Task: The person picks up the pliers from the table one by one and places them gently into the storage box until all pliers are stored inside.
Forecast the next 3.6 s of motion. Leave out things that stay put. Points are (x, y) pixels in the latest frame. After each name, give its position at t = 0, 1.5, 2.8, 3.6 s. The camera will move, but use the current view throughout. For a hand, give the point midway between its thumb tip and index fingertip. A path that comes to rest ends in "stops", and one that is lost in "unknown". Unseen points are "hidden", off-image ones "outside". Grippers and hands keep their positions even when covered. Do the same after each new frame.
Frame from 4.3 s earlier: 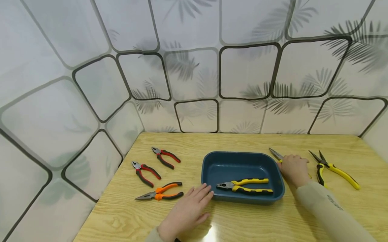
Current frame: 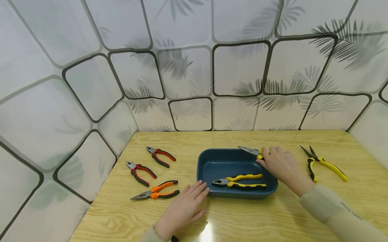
yellow needle-nose pliers with silver jaws: (260, 155) (238, 158) (234, 164) (235, 166)
right hand: (262, 159) (240, 159) (236, 166) (237, 168)

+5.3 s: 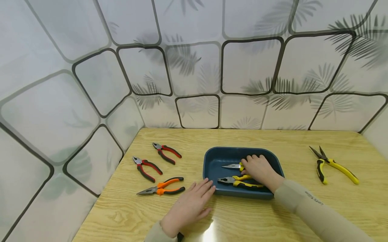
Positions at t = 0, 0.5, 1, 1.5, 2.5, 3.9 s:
right hand: (244, 170) (244, 171) (244, 171) (244, 171) (243, 167) (259, 158)

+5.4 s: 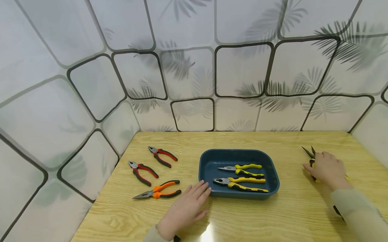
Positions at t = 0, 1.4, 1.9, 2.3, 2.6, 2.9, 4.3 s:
yellow needle-nose pliers with dark jaws: (319, 163) (317, 168) (314, 169) (313, 170) (313, 170) (315, 171) (300, 164)
right hand: (308, 161) (313, 169) (312, 172) (313, 173) (312, 173) (314, 175) (299, 169)

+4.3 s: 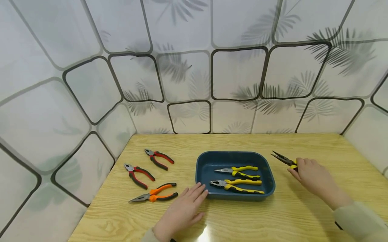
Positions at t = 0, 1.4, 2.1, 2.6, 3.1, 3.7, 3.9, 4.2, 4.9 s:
yellow needle-nose pliers with dark jaws: (295, 165) (246, 164) (238, 164) (236, 165) (234, 167) stops
right hand: (294, 170) (245, 167) (237, 167) (235, 168) (233, 170) stops

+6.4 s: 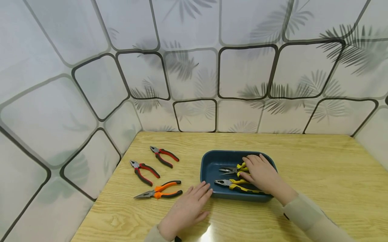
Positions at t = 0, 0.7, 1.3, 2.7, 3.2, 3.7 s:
right hand: (241, 166) (246, 170) (246, 178) (256, 198) (257, 203) (256, 206)

